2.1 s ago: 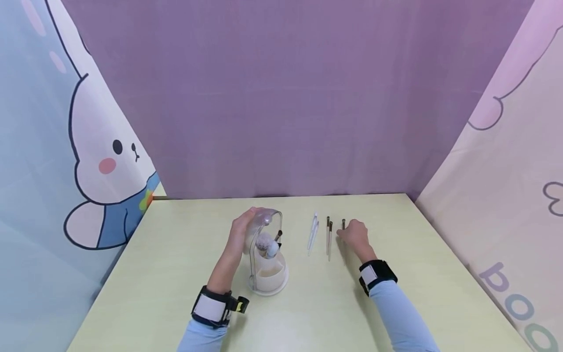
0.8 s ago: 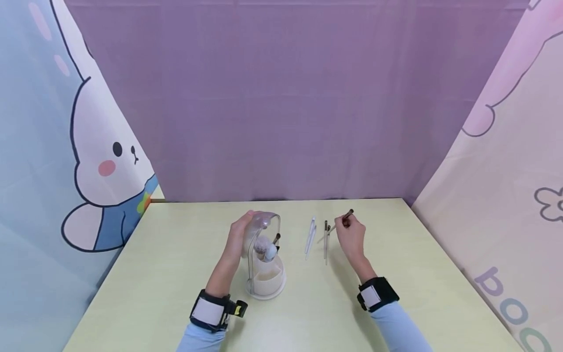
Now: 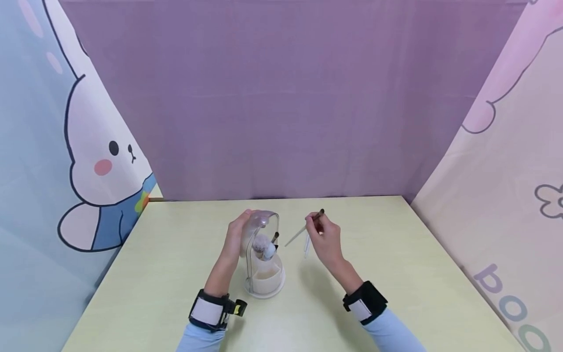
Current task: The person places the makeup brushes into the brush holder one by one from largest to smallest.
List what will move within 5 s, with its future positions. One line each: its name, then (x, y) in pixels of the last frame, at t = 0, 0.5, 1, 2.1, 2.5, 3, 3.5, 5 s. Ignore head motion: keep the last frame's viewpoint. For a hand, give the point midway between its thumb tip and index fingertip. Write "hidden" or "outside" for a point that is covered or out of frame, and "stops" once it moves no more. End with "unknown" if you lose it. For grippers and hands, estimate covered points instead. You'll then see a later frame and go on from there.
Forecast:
thin dark-tipped makeup brush: (304, 228) (288, 233) (277, 241) (275, 246) stops
right hand: (306, 220) (287, 229) (273, 241) (271, 245) (270, 248) (297, 238) (319, 240) (327, 243)

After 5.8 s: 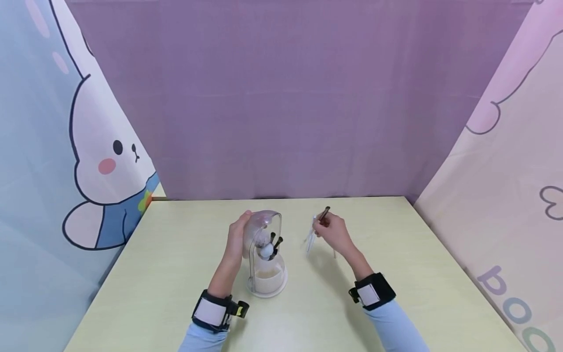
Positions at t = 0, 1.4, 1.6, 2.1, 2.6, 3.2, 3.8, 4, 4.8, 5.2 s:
thin dark-tipped makeup brush: (317, 225) (278, 245) stops
thin dark-tipped makeup brush: (333, 246) (333, 246) (333, 246) (333, 246) (333, 246) (333, 246) (330, 235) (332, 232) (313, 224) (295, 232)
right hand: (313, 223) (272, 250) (272, 250) (278, 246) (297, 237) (327, 235) (329, 239) (328, 238) (310, 225) (294, 225)

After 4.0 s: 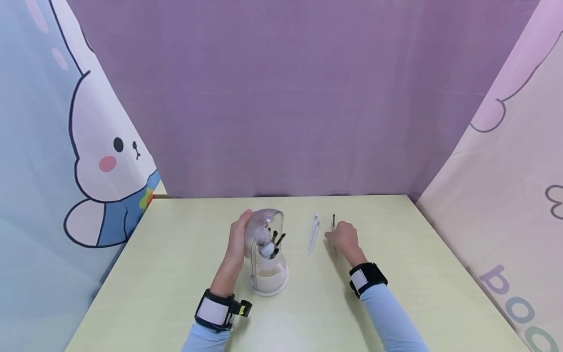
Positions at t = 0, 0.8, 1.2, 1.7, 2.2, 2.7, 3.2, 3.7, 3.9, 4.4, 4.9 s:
thin dark-tipped makeup brush: (334, 233) (315, 224) (297, 232) (297, 228) (283, 238) (280, 244) (278, 245) stops
right hand: (330, 237) (311, 224) (295, 224) (291, 221) (277, 237) (275, 244) (275, 249) (293, 227) (305, 222) (312, 231) (312, 232)

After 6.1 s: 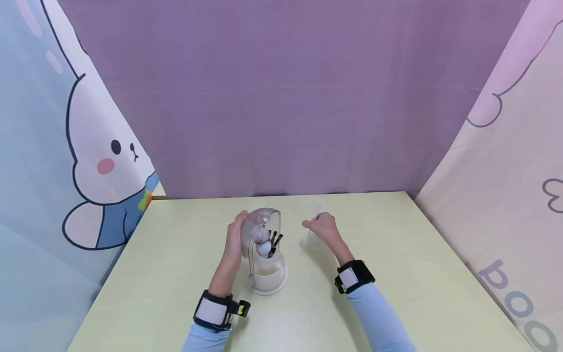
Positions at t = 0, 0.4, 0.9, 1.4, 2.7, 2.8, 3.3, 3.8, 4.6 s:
thin white makeup brush: (311, 225) (308, 222) (307, 221) (293, 228) (277, 241) stops
right hand: (309, 226) (304, 220) (302, 219) (284, 233) (271, 248) (272, 247) (283, 237) (320, 230) (322, 240)

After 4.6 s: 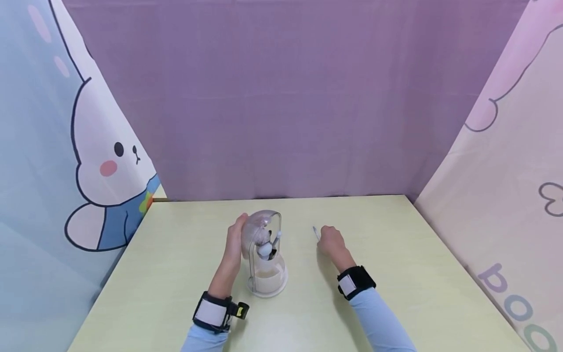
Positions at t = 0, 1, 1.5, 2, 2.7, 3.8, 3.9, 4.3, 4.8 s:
thin white makeup brush: (318, 237) (301, 228) (286, 231) (280, 238) (277, 245) stops
right hand: (322, 243) (295, 231) (282, 235) (274, 243) (273, 248) (262, 291) (260, 289) (258, 288) (278, 288)

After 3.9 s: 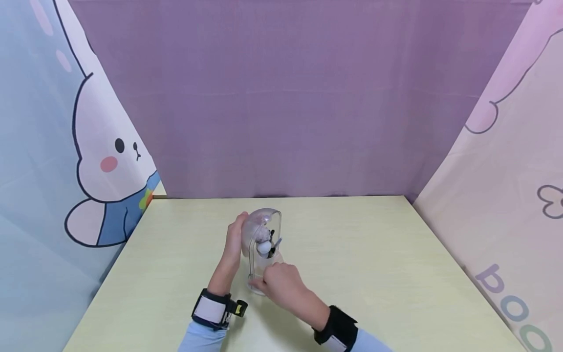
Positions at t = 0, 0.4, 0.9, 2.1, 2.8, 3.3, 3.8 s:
clear domed brush holder: (265, 251) (265, 251) (264, 252) (266, 251) (267, 251) (271, 251) (281, 250)
left hand: (245, 223) (245, 222) (245, 222) (250, 217) (242, 215) (255, 216) (270, 210)
right hand: (259, 287) (257, 286) (278, 286) (285, 247) (272, 200) (277, 206) (297, 210)

